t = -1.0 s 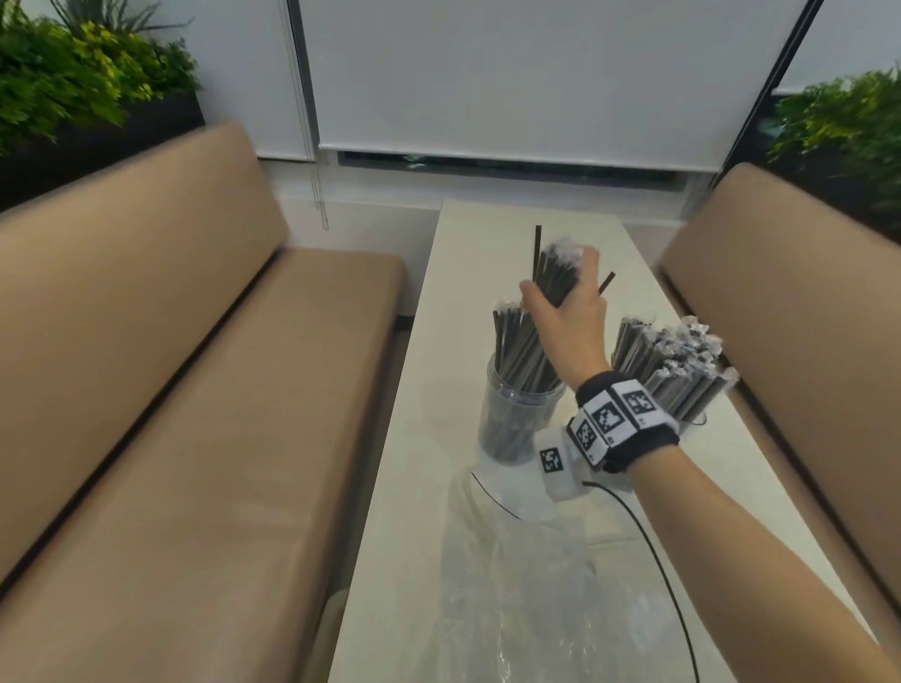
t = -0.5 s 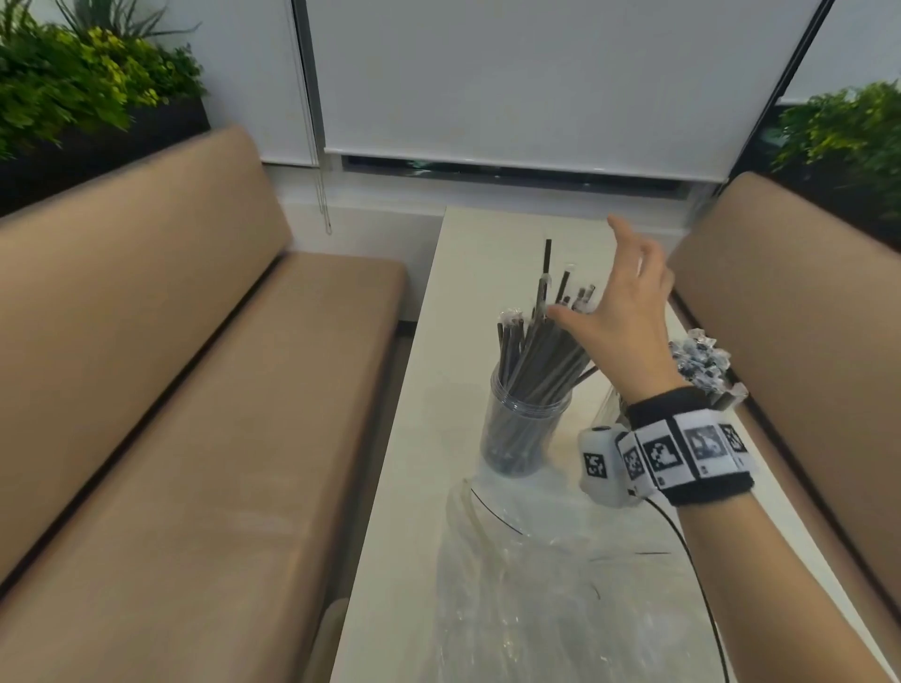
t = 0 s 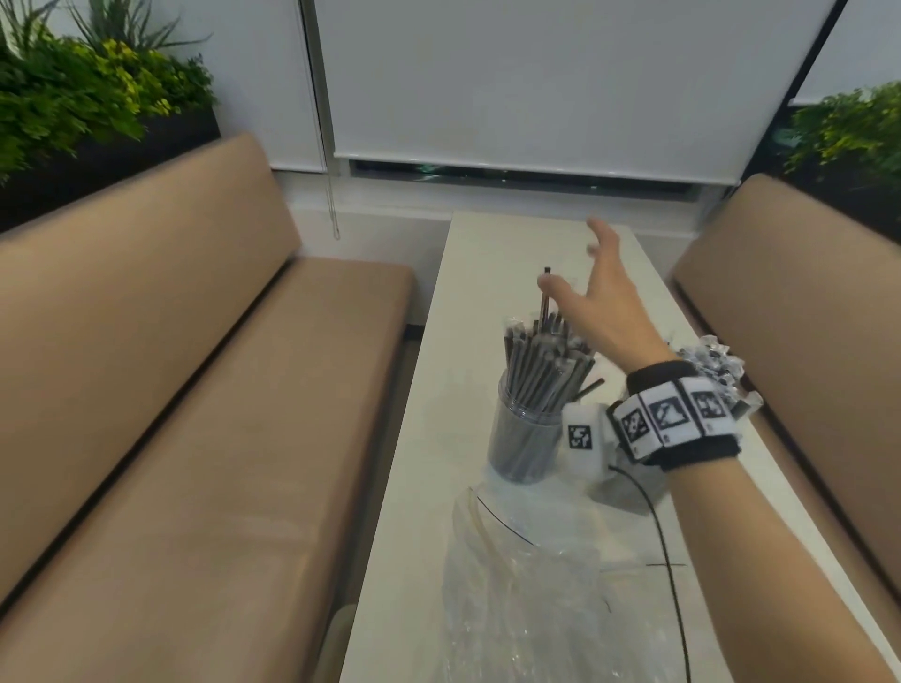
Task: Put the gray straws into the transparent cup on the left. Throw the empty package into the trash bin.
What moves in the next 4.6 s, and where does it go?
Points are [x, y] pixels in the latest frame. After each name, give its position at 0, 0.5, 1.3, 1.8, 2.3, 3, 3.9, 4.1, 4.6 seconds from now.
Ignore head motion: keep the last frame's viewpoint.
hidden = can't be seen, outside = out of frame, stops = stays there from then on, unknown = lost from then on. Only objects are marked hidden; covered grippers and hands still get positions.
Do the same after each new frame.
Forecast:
clear plastic bag: [514, 599] [514, 599] [514, 599] [514, 599] [514, 599] [514, 599] outside outside [275, 672]
clear plastic bag: [659, 625] [659, 625] [659, 625] [659, 625] [659, 625] [857, 633] [515, 668] outside [273, 669]

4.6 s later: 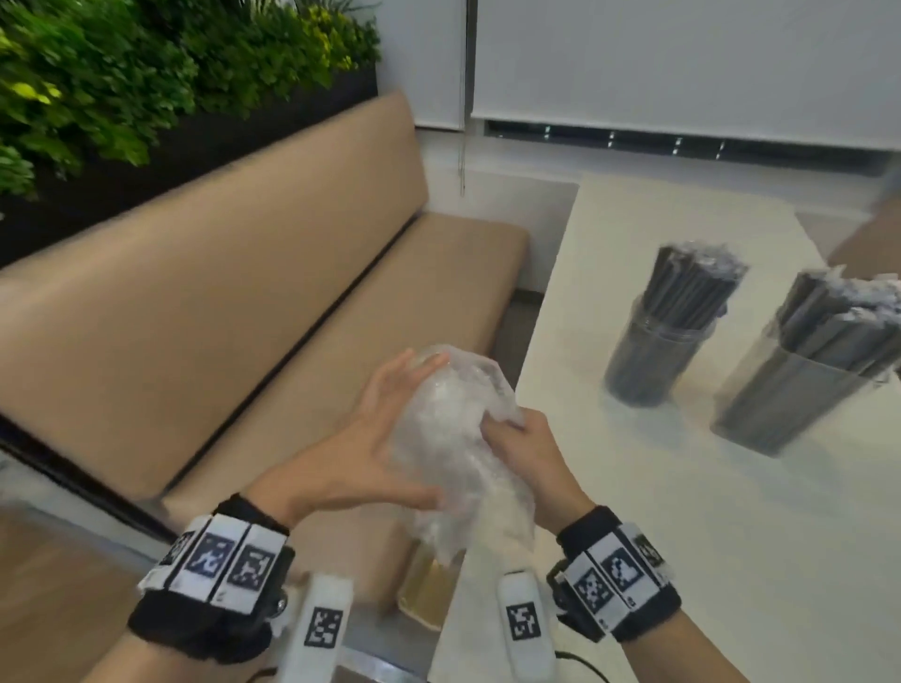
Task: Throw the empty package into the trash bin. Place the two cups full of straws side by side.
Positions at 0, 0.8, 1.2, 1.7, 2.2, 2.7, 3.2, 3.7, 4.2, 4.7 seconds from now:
bunch of gray straws: [686, 296] [686, 296] [686, 296] [686, 296] [686, 296] [686, 296] [686, 296] [670, 299] [690, 267] [688, 249]
round transparent cup: [653, 360] [653, 360] [653, 360] [653, 360] [653, 360] [653, 360] [653, 360] [644, 365] [663, 331] [661, 312]
square clear cup of straws: [788, 394] [788, 394] [788, 394] [788, 394] [788, 394] [788, 394] [788, 394] [767, 402] [738, 354] [723, 334]
clear plastic bag: [458, 451] hidden hidden hidden [440, 552] [440, 552] hidden hidden hidden hidden
clear plastic bag: [462, 442] hidden hidden hidden [440, 547] [440, 547] hidden hidden hidden hidden

